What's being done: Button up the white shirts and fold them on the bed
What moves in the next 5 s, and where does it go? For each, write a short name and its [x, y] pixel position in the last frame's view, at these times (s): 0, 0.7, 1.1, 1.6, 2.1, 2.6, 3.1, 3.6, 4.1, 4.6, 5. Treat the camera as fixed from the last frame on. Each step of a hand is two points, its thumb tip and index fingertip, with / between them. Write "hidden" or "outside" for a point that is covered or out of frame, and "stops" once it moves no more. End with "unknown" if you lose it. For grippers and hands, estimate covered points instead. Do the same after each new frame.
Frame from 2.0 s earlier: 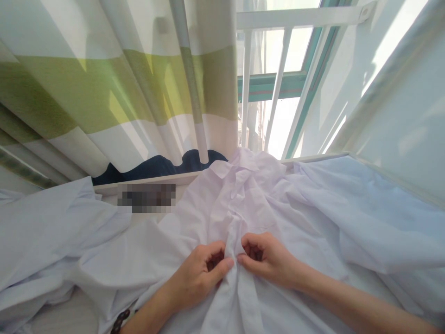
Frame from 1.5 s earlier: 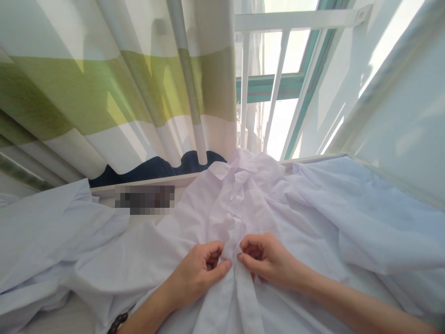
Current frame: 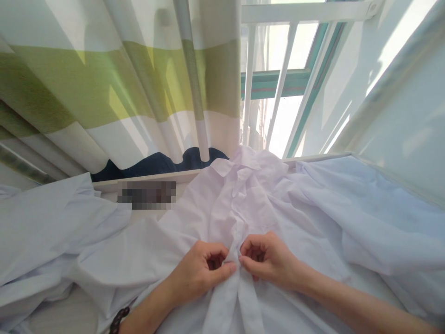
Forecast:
left hand: [236, 264]/[228, 275] [237, 256]/[220, 273] [231, 252]/[230, 253] [235, 264]/[236, 262] [232, 264]/[233, 263] [225, 272]/[231, 270] [231, 266]/[237, 266] [230, 266]/[232, 261] [235, 264]/[238, 267] [232, 259]/[236, 263] [235, 257]/[237, 268]

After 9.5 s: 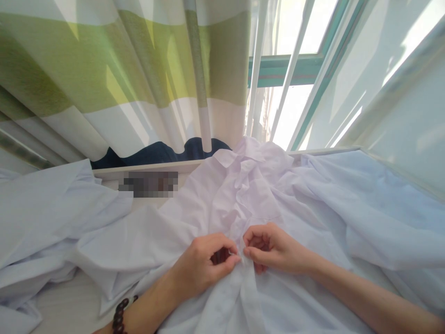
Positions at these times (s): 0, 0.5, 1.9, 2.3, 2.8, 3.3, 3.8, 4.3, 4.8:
left hand: [235, 258]/[236, 259] [234, 258]/[235, 260] [232, 253]/[238, 257] [232, 252]/[239, 256] [233, 247]/[236, 253] [230, 250]/[236, 255] [233, 252]/[238, 255] [229, 251]/[236, 255] [227, 250]/[235, 252]
right hand: [244, 256]/[249, 256] [246, 257]/[244, 256] [238, 259]/[245, 261] [239, 257]/[246, 259] [239, 255]/[242, 259] [241, 256]/[241, 261] stops

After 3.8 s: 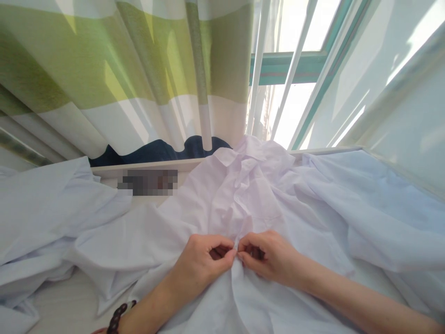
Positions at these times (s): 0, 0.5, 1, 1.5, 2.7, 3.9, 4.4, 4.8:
left hand: [233, 252]/[238, 255] [229, 251]/[236, 255] [227, 250]/[235, 252] [229, 246]/[236, 248] [230, 248]/[234, 251] [233, 248]/[230, 256] [231, 242]/[230, 246] [234, 247]/[230, 241]
right hand: [242, 256]/[241, 262] [240, 256]/[239, 261] [238, 255]/[241, 263] [240, 251]/[240, 255] [242, 252]/[248, 266] [239, 251]/[241, 259] [240, 248]/[243, 258] [240, 237]/[243, 245]

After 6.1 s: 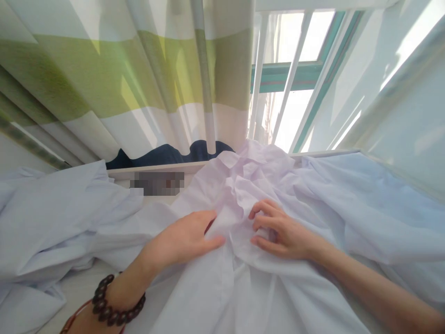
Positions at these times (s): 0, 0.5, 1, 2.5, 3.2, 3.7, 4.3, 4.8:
white button-up shirt: [238, 232] [238, 236] [242, 244] [254, 246] [253, 241] [252, 238] [251, 234] [250, 238]
left hand: [225, 235]/[220, 232] [213, 268]/[206, 253] [213, 302]/[209, 307] outside/[232, 312] [262, 271]/[256, 282] [245, 242]/[238, 244] [255, 258]/[243, 262] [253, 253]/[238, 258]
right hand: [255, 240]/[259, 238] [271, 295]/[275, 287] [252, 259]/[254, 257] [258, 239]/[262, 242] [254, 262]/[252, 254] [262, 252]/[267, 258] [256, 253]/[258, 253] [255, 261]/[258, 259]

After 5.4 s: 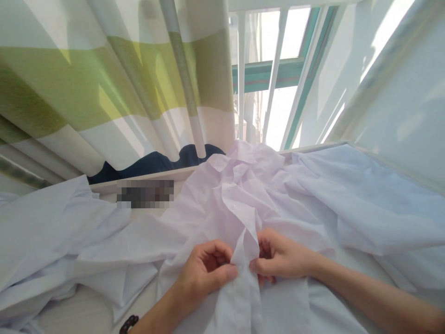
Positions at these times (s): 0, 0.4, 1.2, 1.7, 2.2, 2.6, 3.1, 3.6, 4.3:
left hand: [241, 272]/[233, 270] [246, 268]/[239, 268] [245, 268]/[233, 270] [246, 269]/[242, 273] [244, 268]/[238, 276] [240, 266]/[236, 273] [239, 262]/[237, 271] [241, 259]/[238, 267] [242, 260]/[239, 268]
right hand: [255, 273]/[255, 275] [258, 274]/[256, 273] [252, 275]/[251, 272] [249, 275]/[254, 272] [251, 279]/[255, 274] [248, 270]/[247, 274] [244, 268]/[244, 266] [245, 266]/[245, 264] [247, 268]/[246, 268]

